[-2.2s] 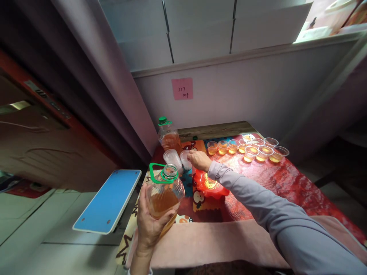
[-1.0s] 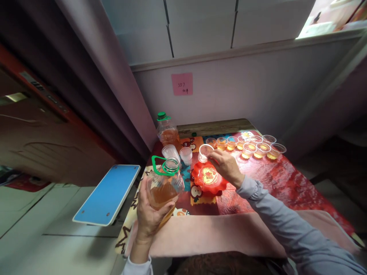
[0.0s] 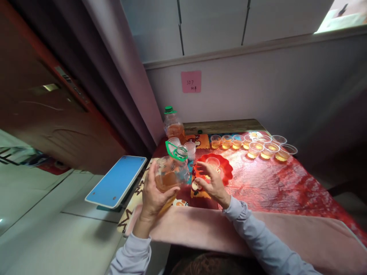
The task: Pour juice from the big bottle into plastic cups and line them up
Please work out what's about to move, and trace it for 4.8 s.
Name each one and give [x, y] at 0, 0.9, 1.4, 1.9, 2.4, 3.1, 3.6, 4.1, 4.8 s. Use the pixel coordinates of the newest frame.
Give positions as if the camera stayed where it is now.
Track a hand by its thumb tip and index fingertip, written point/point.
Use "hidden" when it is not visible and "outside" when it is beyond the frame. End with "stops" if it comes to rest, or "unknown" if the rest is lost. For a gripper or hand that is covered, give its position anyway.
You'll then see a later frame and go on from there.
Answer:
left hand: [178, 186]/[154, 162] [163, 178]/[153, 166] [157, 189]/[159, 184] [146, 186]/[152, 178] [133, 187]/[146, 179] [139, 183]/[147, 177] [140, 181]/[148, 177] stops
right hand: [196, 177]/[197, 162] [196, 173]/[192, 162] [198, 170]/[195, 161] [200, 167]/[195, 157] [199, 169]/[192, 161] [201, 167]/[194, 164] [202, 166]/[194, 165] stops

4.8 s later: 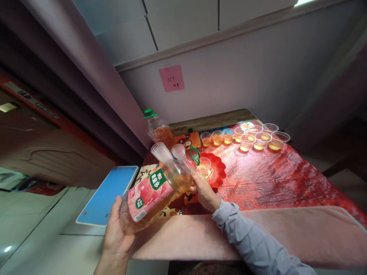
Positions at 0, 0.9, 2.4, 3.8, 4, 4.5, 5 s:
left hand: [125, 199]/[135, 190] [127, 194]/[138, 187] [129, 191]/[140, 185] [127, 192]/[141, 184] stops

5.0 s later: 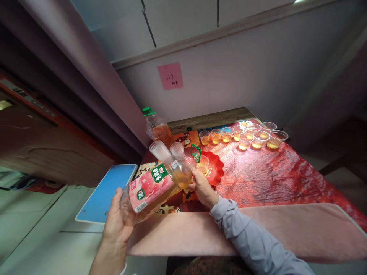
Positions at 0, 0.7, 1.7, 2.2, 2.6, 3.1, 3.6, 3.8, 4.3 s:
left hand: [124, 191]/[138, 183] [126, 191]/[138, 183] [125, 191]/[138, 183] [125, 191]/[138, 183] [126, 190]/[139, 182] [126, 191]/[138, 183] [131, 193]/[140, 183] [136, 195]/[144, 188] [158, 206]/[136, 178]
right hand: [190, 167]/[183, 170] [190, 167]/[182, 168] [191, 167]/[182, 170] [191, 167]/[183, 170] [191, 166]/[182, 169] [190, 167]/[182, 169] [188, 169]/[184, 164] [182, 173]/[179, 168] [171, 180]/[173, 177]

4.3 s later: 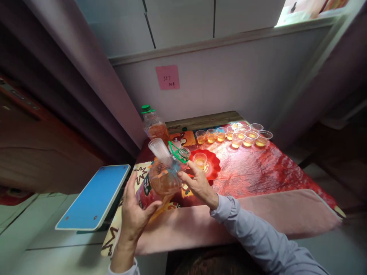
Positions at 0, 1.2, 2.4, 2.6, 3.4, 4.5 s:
large juice bottle with pink label and green handle: [159, 182] [153, 189] [151, 186] stops
clear plastic cup: [200, 161] [200, 160] [232, 136] [232, 136] hidden [226, 142]
short stack of clear plastic cups: [175, 147] [175, 147] [175, 147] [175, 147] [175, 147] [184, 150]
left hand: [162, 199]/[137, 173] [163, 193]/[135, 174] [161, 191]/[130, 176] [162, 191]/[132, 174] [160, 193]/[129, 177] [160, 195]/[129, 178]
right hand: [177, 171]/[177, 170] [197, 165]/[199, 154] [222, 141]/[228, 126] [223, 141]/[229, 126] [211, 139]/[212, 136] [185, 147]/[185, 148]

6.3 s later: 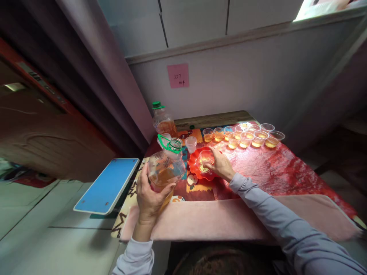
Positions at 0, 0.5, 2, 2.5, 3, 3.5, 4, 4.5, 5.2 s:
large juice bottle with pink label and green handle: [165, 176] [165, 176] [172, 178] [161, 181] [156, 186] [158, 181] [161, 178] [162, 176] [163, 175]
left hand: [173, 182]/[146, 163] [175, 182]/[147, 163] [155, 187]/[156, 187] [139, 190]/[146, 182] [116, 195]/[130, 185] [127, 187]/[137, 180] [129, 184]/[136, 179] [133, 182]/[140, 175] [135, 181]/[141, 175]
right hand: [205, 164]/[208, 147] [204, 158]/[214, 142] [195, 167]/[191, 158] [187, 163]/[184, 155] [185, 166]/[181, 160] [192, 162]/[186, 160] [194, 161]/[188, 161] stops

